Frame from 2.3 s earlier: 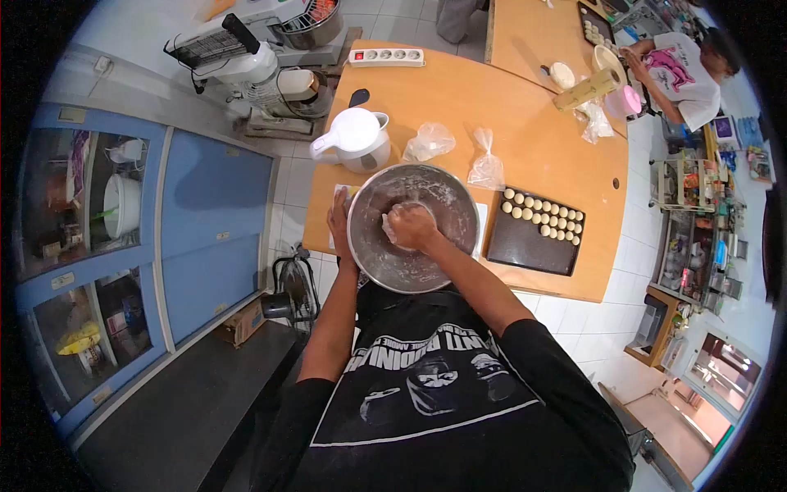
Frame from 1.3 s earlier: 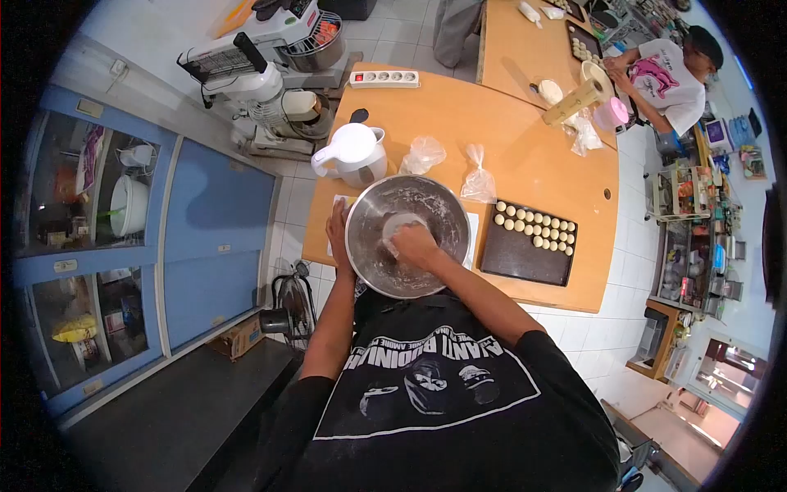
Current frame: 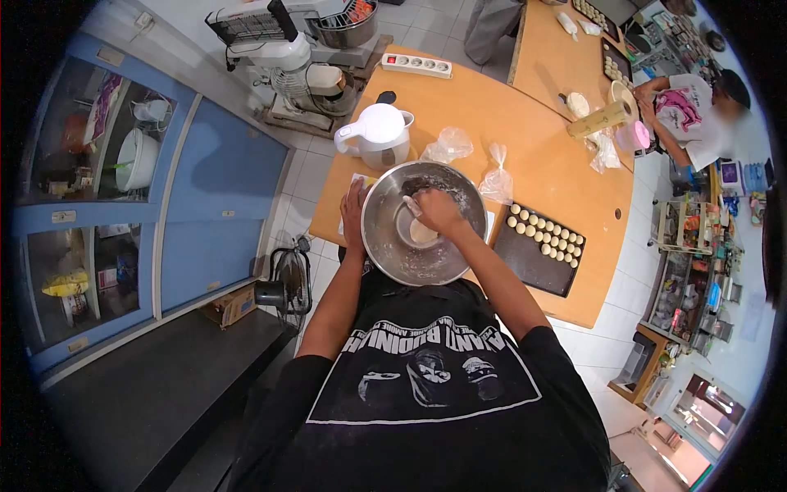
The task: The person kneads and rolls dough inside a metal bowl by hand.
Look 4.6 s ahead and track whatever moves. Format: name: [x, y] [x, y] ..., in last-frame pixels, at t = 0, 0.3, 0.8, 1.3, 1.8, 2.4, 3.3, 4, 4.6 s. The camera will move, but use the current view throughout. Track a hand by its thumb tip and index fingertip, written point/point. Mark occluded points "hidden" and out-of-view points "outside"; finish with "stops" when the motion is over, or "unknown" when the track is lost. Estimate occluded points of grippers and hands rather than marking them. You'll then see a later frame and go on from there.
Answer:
right hand: [407, 202]/[418, 207] [406, 204]/[416, 208] [417, 202]/[426, 206] [414, 227]/[414, 219] [398, 228]/[407, 226] [392, 226]/[404, 227] [403, 208]/[407, 215] [434, 232]/[432, 217] [433, 244]/[433, 229]

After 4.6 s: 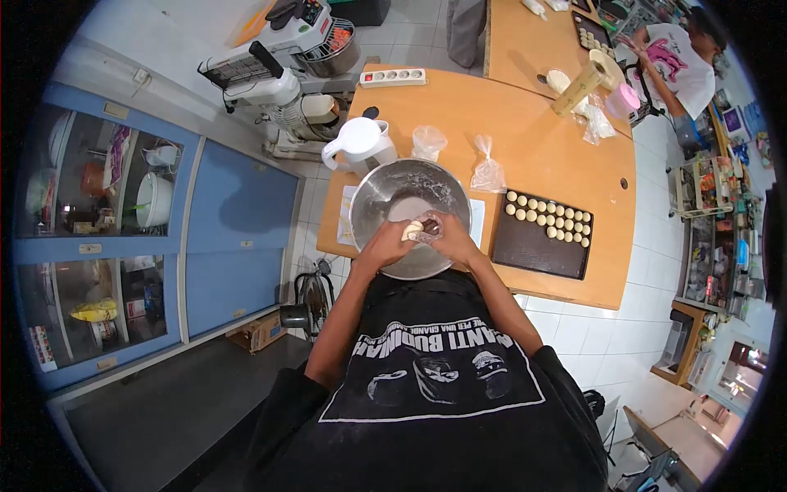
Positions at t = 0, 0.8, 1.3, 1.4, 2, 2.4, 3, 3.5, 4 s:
lump of pale dough: [413, 230] [399, 222] [413, 210] [412, 209] [405, 224] [404, 207] [406, 199] [399, 220] [416, 201]
left hand: [415, 241]/[413, 230] [365, 184]/[404, 183] [363, 183]/[401, 172] [359, 184]/[396, 171] [362, 181]/[396, 188] [386, 167]/[405, 154] [376, 176]/[412, 165] [382, 179]/[387, 206] [358, 183]/[390, 171]
right hand: [418, 237]/[417, 224] [406, 233]/[409, 210] [426, 230]/[426, 202] [427, 228]/[429, 199] [415, 218]/[418, 205] [398, 202]/[398, 176] [404, 186]/[401, 183] [417, 183]/[420, 166] [399, 195]/[402, 186]

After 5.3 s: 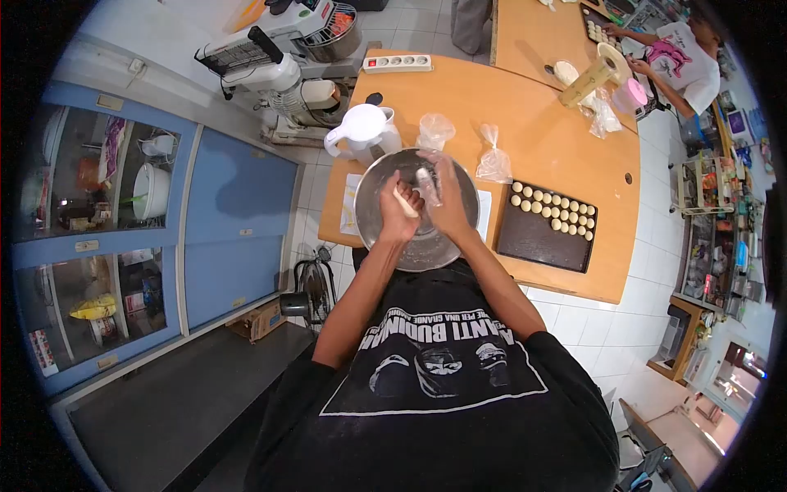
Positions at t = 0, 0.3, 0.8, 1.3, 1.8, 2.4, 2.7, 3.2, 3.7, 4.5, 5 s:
lump of pale dough: [405, 203] [426, 185] [405, 194] [401, 203] [415, 195] [427, 199] [410, 197] [405, 207] [416, 191] [417, 203] [415, 196]
left hand: [389, 169]/[397, 190] [375, 176]/[422, 171] [393, 171]/[407, 158] [383, 165]/[397, 196] [370, 169]/[396, 159] [369, 170]/[399, 161] [387, 168]/[416, 161] [389, 172]/[402, 203] [402, 177]/[410, 177] [398, 180]/[424, 177] [401, 175]/[407, 182]
right hand: [424, 173]/[427, 152] [412, 178]/[415, 171] [400, 186]/[398, 172] [438, 163]/[425, 152] [399, 193]/[403, 179] [410, 183]/[410, 192] [415, 185]/[406, 182] [416, 185]/[416, 163] [427, 177]/[422, 174] [423, 176]/[429, 171] [419, 186]/[420, 181]

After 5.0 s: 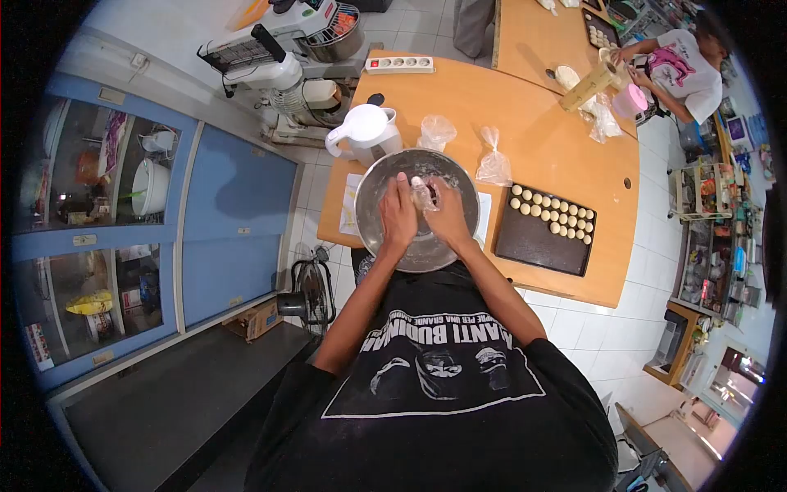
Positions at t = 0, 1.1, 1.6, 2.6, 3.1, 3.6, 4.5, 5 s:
lump of pale dough: [416, 197] [400, 208] [415, 193] [416, 208] [407, 199] [433, 206] [399, 202] [412, 186]
left hand: [402, 176]/[407, 183] [389, 178]/[405, 195] [383, 175]/[401, 170] [393, 175]/[420, 197] [381, 174]/[409, 174] [385, 180]/[412, 185] [374, 177]/[398, 191] [399, 184]/[400, 176]
right hand: [420, 187]/[421, 182] [436, 170]/[434, 156] [420, 190]/[418, 174] [441, 167]/[455, 159] [407, 199]/[405, 183] [434, 174]/[429, 193] [411, 191]/[410, 173] [414, 200]/[416, 185]

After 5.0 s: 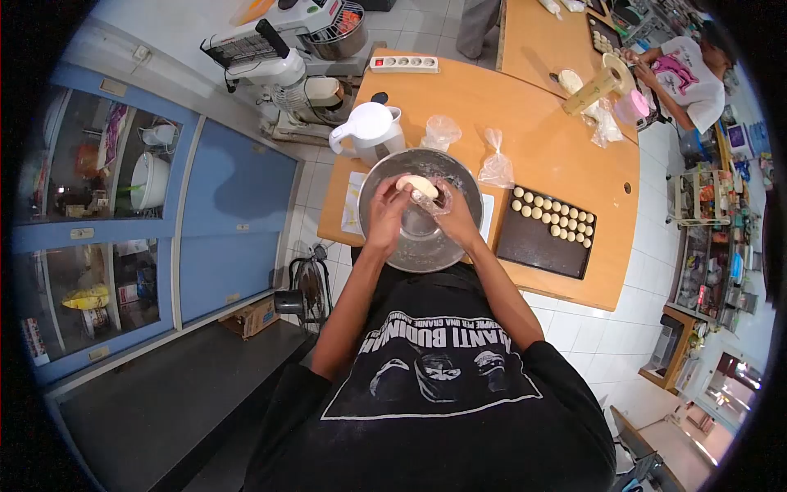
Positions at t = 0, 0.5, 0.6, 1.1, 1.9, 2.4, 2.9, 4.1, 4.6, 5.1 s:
lump of pale dough: [417, 186] [419, 203] [423, 208] [422, 214] [418, 209] [417, 215] hidden [423, 215] stops
left hand: [404, 183]/[405, 175] [410, 200]/[403, 197] [403, 202]/[399, 194] [376, 180]/[373, 163] [372, 191]/[373, 173] [372, 191]/[373, 176] [375, 190]/[378, 171] [375, 188]/[378, 173] [378, 191]/[384, 174] [378, 192]/[384, 178]
right hand: [419, 200]/[421, 184] [430, 209]/[429, 192] [431, 212]/[431, 192] [435, 216]/[426, 202] [423, 222]/[428, 194] [416, 187]/[426, 189] [391, 200]/[405, 189] [427, 175]/[408, 187] [409, 180]/[409, 183] [388, 191]/[395, 194]

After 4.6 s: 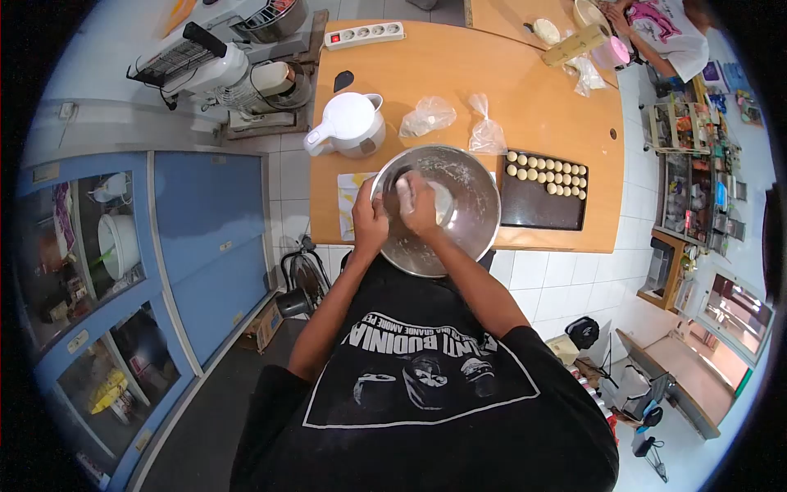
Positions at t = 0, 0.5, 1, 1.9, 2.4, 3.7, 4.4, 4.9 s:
left hand: [377, 197]/[380, 177] [377, 197]/[381, 180] [377, 196]/[379, 179] [380, 192]/[379, 170] [384, 184]/[385, 163] [384, 188]/[385, 167] [385, 187]/[387, 168] [386, 183]/[388, 167]
right hand: [409, 177]/[407, 178] [388, 193]/[394, 192] [403, 185]/[403, 187] [420, 185]/[411, 197] [433, 218]/[419, 196] [426, 198]/[433, 192] [408, 206]/[413, 190] [403, 201]/[410, 188]

